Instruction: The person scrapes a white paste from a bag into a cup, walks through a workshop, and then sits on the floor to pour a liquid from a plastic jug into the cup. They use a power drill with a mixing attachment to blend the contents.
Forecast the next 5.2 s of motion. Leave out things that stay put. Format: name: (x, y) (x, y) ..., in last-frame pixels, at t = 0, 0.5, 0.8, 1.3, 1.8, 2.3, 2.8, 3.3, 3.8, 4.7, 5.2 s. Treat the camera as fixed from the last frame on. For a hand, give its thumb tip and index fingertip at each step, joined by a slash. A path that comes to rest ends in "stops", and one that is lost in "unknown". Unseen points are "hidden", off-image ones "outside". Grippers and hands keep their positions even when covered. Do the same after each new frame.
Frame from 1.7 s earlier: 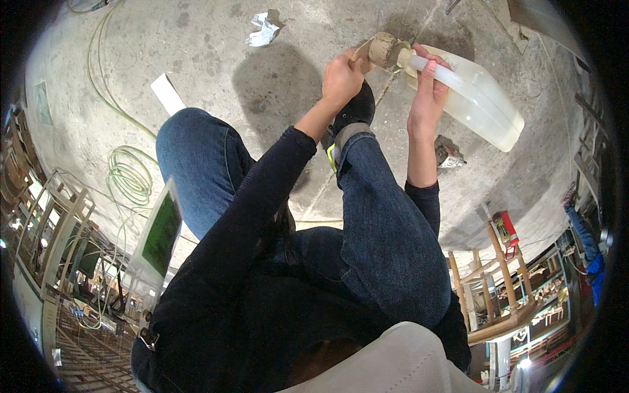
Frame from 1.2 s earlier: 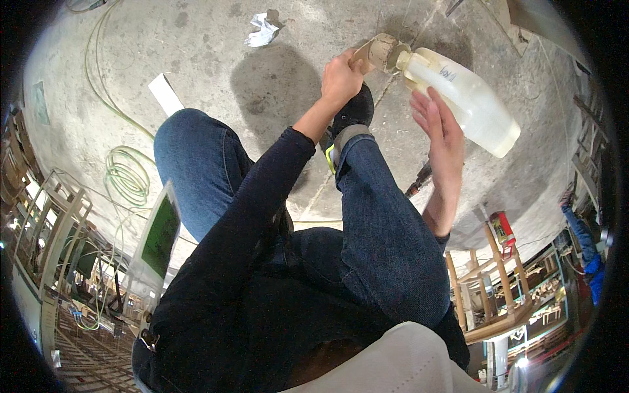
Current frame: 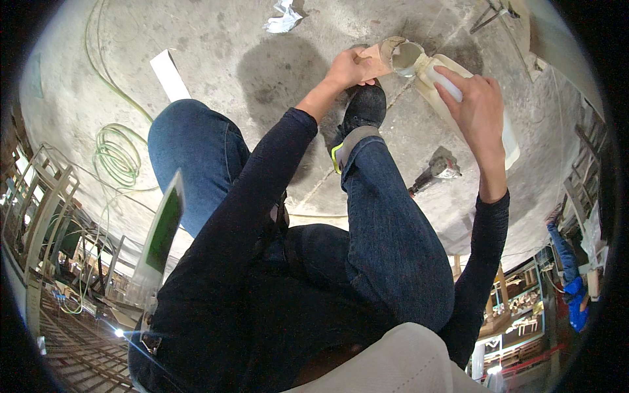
right hand: (443, 85)/(441, 68) (439, 80)/(438, 66) (431, 72)/(429, 58) (430, 70)/(428, 56) (429, 69)/(430, 56) (429, 71)/(430, 57) (433, 73)/(433, 58) (435, 78)/(438, 63) (436, 77)/(443, 64) stops

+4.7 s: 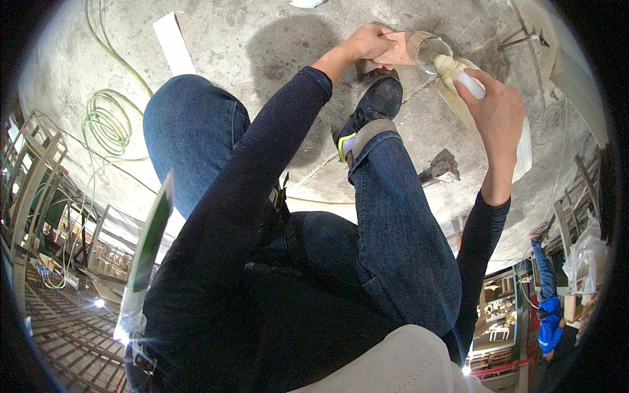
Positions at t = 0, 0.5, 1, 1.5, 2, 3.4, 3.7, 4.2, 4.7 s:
paste cup with flat wooden handle: (429, 52) (428, 52) (428, 52) (427, 52) (464, 83) (521, 121) (522, 118) (521, 105) (525, 106)
yellowish plastic jug: (479, 118) (478, 118) (478, 117) (479, 119) (507, 146) (523, 164) (525, 161) stops
left hand: (398, 46)/(394, 42) (398, 46)/(396, 44) (398, 46)/(396, 44) (398, 46)/(396, 45) (425, 70)/(425, 67) (476, 101)/(493, 84) (473, 93)/(491, 78) (484, 90)/(492, 72) (486, 87)/(496, 68)
right hand: (461, 83)/(472, 74) (461, 83)/(473, 73) (461, 83)/(472, 74) (461, 83)/(473, 75) (504, 154)/(517, 144) (526, 165)/(540, 172) (530, 159)/(543, 169) (529, 155)/(541, 165) (532, 155)/(544, 165)

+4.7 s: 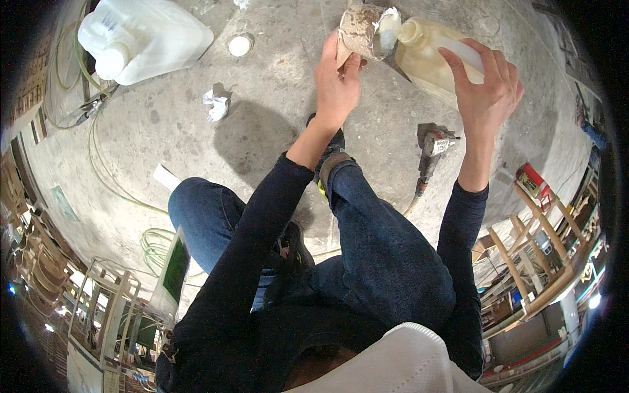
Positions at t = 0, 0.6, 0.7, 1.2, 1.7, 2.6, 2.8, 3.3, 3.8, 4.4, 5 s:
paste cup with flat wooden handle: (368, 32) (363, 38) (362, 39) (291, 73) stops
yellowish plastic jug: (442, 61) (442, 61) (439, 62) (436, 65) (447, 16) (467, 20) (454, 8) (455, 20) stops
white plastic jug with blue writing: (145, 40) (145, 40) (145, 40) (145, 40) (145, 40) (145, 40) (145, 40) (145, 40) (119, 34) (320, 1) (448, 141)
off-white jug cap: (240, 45) (240, 45) (240, 45) (240, 45) (242, 42) hidden hidden outside stops
white jug cap: (110, 63) (110, 63) (110, 63) (110, 63) (110, 63) (110, 63) (110, 63) hidden hidden hidden (427, 122)
left hand: (357, 53)/(348, 30) (353, 56)/(342, 35) (353, 59)/(345, 35) (295, 91)/(285, 75) (246, 52)/(233, 35) outside outside (169, 23)/(147, 3) (149, 58)/(122, 42) (247, 86)/(270, 46) (410, 133)/(423, 96)
right hand: (443, 52)/(465, 45) (440, 44)/(464, 38) (438, 42)/(462, 36) (455, 28)/(478, 28) (497, 11)/(512, 22) (506, 10)/(507, 17) (497, 0)/(500, 8) outside (100, 9)/(104, 22) outside (504, 142)/(485, 161)

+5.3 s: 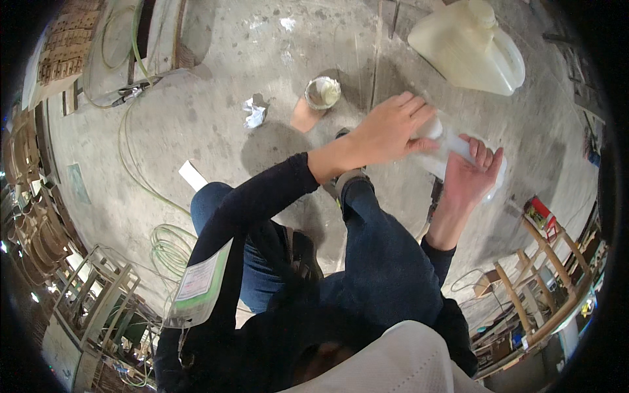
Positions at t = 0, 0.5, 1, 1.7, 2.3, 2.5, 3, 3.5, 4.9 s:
paste cup with flat wooden handle: (321, 94) (321, 94) (321, 94) (323, 86) (319, 81) stops
white plastic jug with blue writing: (457, 160) (448, 142) (440, 139) (407, 116) (406, 100) stops
white jug cap: (431, 128) (390, 83) (251, 59) (267, 90) stops
left hand: (433, 147)/(432, 109) (390, 85)/(385, 85) (253, 73)/(247, 78) (318, 103)/(316, 100) (320, 96)/(315, 92) stops
right hand: (501, 152)/(486, 169) (492, 129)/(478, 147) (486, 124)/(468, 131) (379, 66)/(370, 74) (368, 48)/(360, 58) (368, 46)/(362, 57) (368, 45)/(359, 53) (366, 47)/(360, 54) (363, 50)/(356, 56)

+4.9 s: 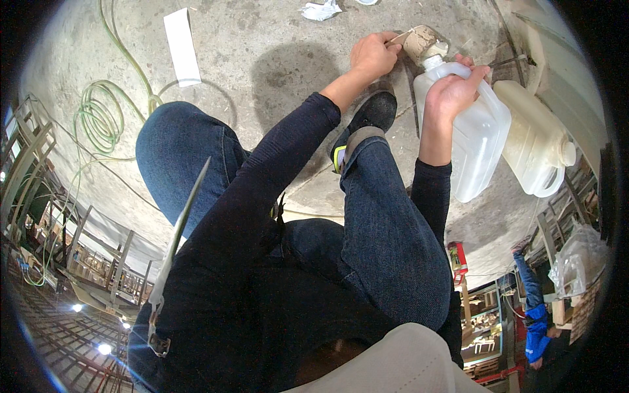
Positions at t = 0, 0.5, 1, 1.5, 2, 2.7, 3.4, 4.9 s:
paste cup with flat wooden handle: (424, 44) (424, 44) (424, 45) (424, 45) (420, 49) (441, 82) (482, 135) (481, 142)
white plastic jug with blue writing: (469, 129) (468, 128) (469, 129) (470, 128) (470, 129) (477, 154) (490, 188) (487, 185)
left hand: (401, 47)/(395, 37) (400, 46)/(395, 36) (400, 46)/(396, 37) (399, 46)/(396, 38) (394, 52)/(391, 46) (413, 84)/(412, 78) (451, 135)/(459, 114) (438, 124)/(451, 98)
right hand: (487, 70)/(473, 64) (486, 69)/(473, 64) (483, 68)/(474, 66) (486, 70)/(474, 66) (491, 76)/(480, 73) (522, 149)/(512, 149) (519, 216)/(512, 220) (523, 204)/(516, 198)

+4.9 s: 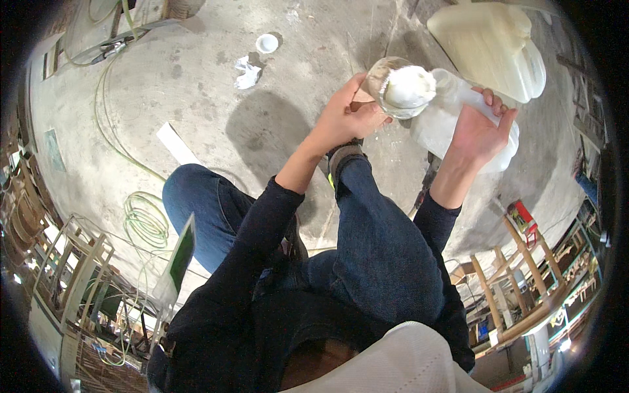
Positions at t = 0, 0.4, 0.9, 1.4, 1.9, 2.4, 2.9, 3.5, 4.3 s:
paste cup with flat wooden handle: (400, 88) (307, 75) (301, 79) (301, 79) (301, 79) (301, 79) (301, 79) (292, 72) (407, 107)
white plastic jug with blue writing: (462, 123) (439, 57) outside outside stops
white jug cap: (266, 43) (266, 43) (267, 45) (270, 43) outside outside hidden hidden outside
metal mixing rod attachment: outside outside outside outside outside outside outside (394, 43) (355, 114)
left hand: (376, 103)/(373, 73) (298, 97)/(292, 83) (265, 55)/(252, 37) (274, 54)/(263, 35) outside unknown
right hand: (517, 113)/(505, 113) (507, 59)/(498, 64) outside (437, 44)/(417, 34) (384, 169)/(382, 170) (384, 170)/(382, 171) (387, 170)/(381, 172) (397, 188)/(377, 199) (397, 185)/(377, 202)

